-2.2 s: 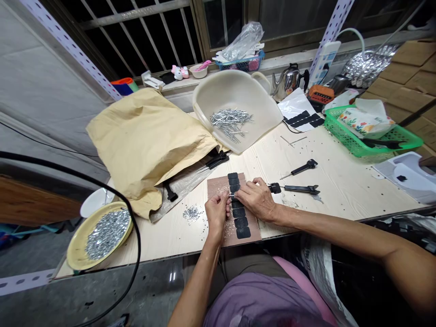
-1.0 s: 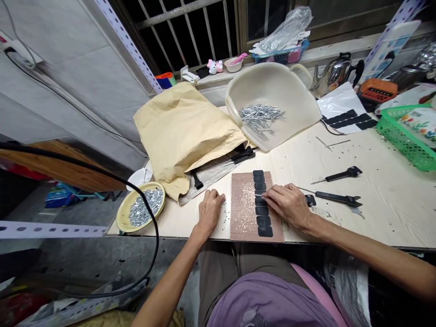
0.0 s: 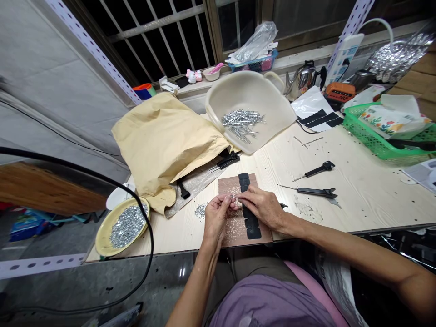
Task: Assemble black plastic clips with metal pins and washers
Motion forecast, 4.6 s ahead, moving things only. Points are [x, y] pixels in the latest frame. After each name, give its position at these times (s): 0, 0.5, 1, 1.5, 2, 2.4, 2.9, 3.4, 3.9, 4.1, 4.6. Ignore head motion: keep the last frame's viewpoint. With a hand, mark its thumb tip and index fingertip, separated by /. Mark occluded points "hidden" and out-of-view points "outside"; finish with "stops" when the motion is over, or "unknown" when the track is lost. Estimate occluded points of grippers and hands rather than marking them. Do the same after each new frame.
black plastic clip with metal pin: [260, 202] [266, 200] [265, 199] [262, 200] [261, 200] [262, 201] [269, 200] [279, 177] [274, 176] [272, 167] [275, 180]
right hand: [242, 200]/[236, 197] [246, 199]/[244, 199] [246, 198]/[245, 199] [244, 201]/[243, 200] [242, 203]/[242, 202] [242, 203]/[241, 204] [248, 198]/[247, 199] [253, 178]/[254, 180] [251, 187]/[252, 192] stops

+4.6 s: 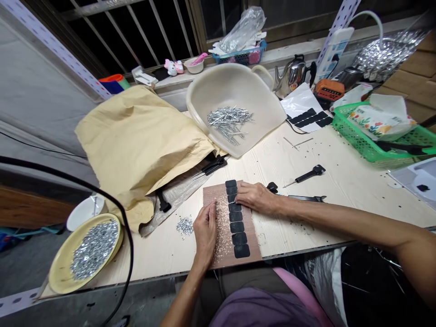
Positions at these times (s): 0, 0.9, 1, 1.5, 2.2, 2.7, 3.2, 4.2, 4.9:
black plastic clip with metal pin: [264, 191] [302, 185] stops
black plastic clip with metal pin: hidden [210, 163] [210, 166] [198, 182] [222, 218] [225, 216] [233, 214] [236, 215] [266, 182]
left hand: [214, 207]/[216, 200] [165, 225]/[168, 219] [166, 229]/[171, 224] [182, 226]/[186, 219] [191, 223]/[193, 222] [195, 217]/[197, 213] [201, 214]/[204, 210] [207, 213]/[210, 212] [215, 205]/[214, 196]
right hand: [236, 197]/[237, 200] [201, 176]/[204, 179] [201, 176]/[204, 178] [199, 180]/[193, 179] [213, 219]/[206, 216] [210, 216]/[207, 214] [216, 213]/[218, 213] [218, 211]/[221, 214] [240, 194]/[242, 197]

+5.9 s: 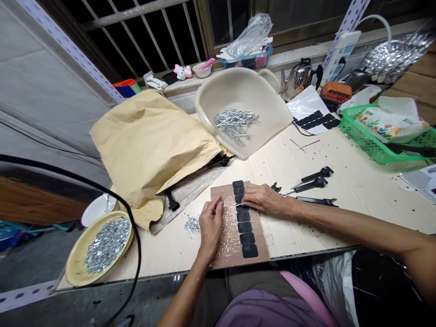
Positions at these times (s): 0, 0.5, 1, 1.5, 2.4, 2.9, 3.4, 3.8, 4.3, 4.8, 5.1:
black plastic clip with metal pin: [268, 193] [313, 189] [325, 191] stops
black plastic clip with metal pin: hidden [207, 166] [220, 190] [247, 209] [242, 219] [246, 214] [251, 215] [252, 213] [251, 211] [250, 212] [247, 214]
left hand: [220, 204]/[220, 196] [203, 174]/[203, 170] [214, 193]/[214, 196] [197, 240]/[201, 235] [205, 222]/[206, 221] [209, 217]/[208, 216] [215, 216]/[213, 212] [218, 216]/[218, 214] [218, 212]/[217, 210] stops
right hand: [244, 205]/[246, 207] [281, 198]/[289, 199] [223, 195]/[214, 191] [234, 210]/[230, 207] [223, 224]/[216, 219] [229, 220]/[221, 215] [232, 219]/[225, 214] [233, 216]/[232, 214] [231, 212]/[231, 211] [229, 211]/[230, 211] [227, 211]/[232, 219]

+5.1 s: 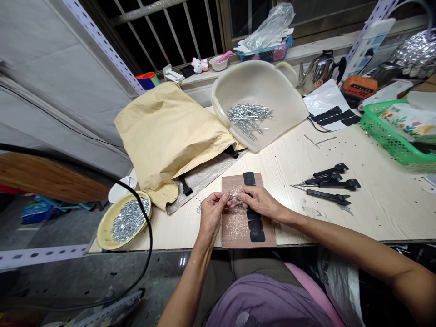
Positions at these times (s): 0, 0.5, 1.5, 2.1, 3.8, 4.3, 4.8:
black plastic clip with metal pin: [323, 179] [323, 179] [323, 179] [323, 179] [331, 178] [360, 167] hidden
black plastic clip with metal pin: [339, 184] [339, 184] [339, 184] [339, 184] [337, 181] [364, 170] hidden
black plastic clip with metal pin: [258, 200] [260, 200] [266, 197] [288, 188] [327, 182] [355, 169] hidden
black plastic clip with metal pin: [330, 171] [330, 171] [330, 171] [330, 171] [346, 172] [372, 164] hidden
black plastic clip with metal pin: [327, 196] [327, 196] [327, 196] [327, 196] [326, 186] [358, 173] hidden
left hand: [230, 195]/[229, 195] [233, 194]/[232, 194] [230, 188]/[237, 189] [232, 195]/[237, 200] [233, 194]/[235, 197] [234, 193]/[232, 189] [312, 246]/[310, 228]
right hand: [239, 196]/[243, 204] [241, 196]/[241, 198] [252, 194]/[249, 193] [262, 193]/[260, 199] [326, 190]/[314, 177] [348, 174]/[348, 164] outside

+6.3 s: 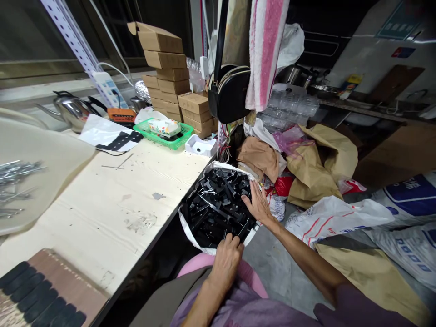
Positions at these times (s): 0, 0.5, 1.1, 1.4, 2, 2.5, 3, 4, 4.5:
white sack of black clips: [219, 207] [222, 208] [225, 209] [228, 215] [227, 209] [229, 217] [220, 208] [221, 205] [223, 203]
left hand: [237, 251]/[241, 250] [242, 252]/[246, 254] [195, 229]/[185, 236] [193, 227]/[191, 243] [192, 227]/[193, 241] [192, 226]/[193, 240] [191, 226]/[191, 241] [207, 237]/[205, 258] [211, 246]/[212, 262]
right hand: [245, 194]/[252, 179] [238, 187]/[243, 177] [234, 168]/[235, 166] [236, 168]/[237, 172] [238, 167]/[238, 170] [238, 164]/[238, 169] [236, 163]/[236, 166] [252, 229]/[255, 208] [234, 232]/[227, 210]

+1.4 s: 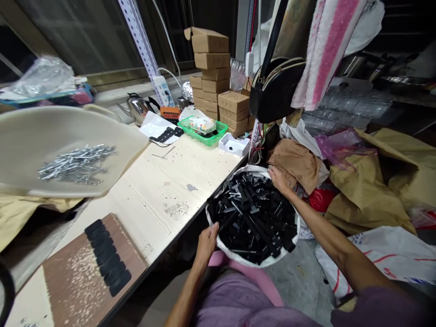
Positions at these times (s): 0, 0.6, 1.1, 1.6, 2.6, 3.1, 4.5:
white sack of black clips: [253, 216] [252, 209] [254, 219] [245, 207] [248, 204] [250, 203] hidden
left hand: [218, 220]/[215, 235] [217, 220]/[216, 233] [217, 219]/[216, 232] [216, 219]/[215, 233] [230, 234]/[226, 253] [233, 243]/[232, 259] outside
right hand: [267, 169]/[267, 173] [269, 167]/[269, 171] [270, 165]/[269, 169] [268, 163]/[267, 166] [279, 238]/[285, 215] [259, 235]/[254, 211] outside

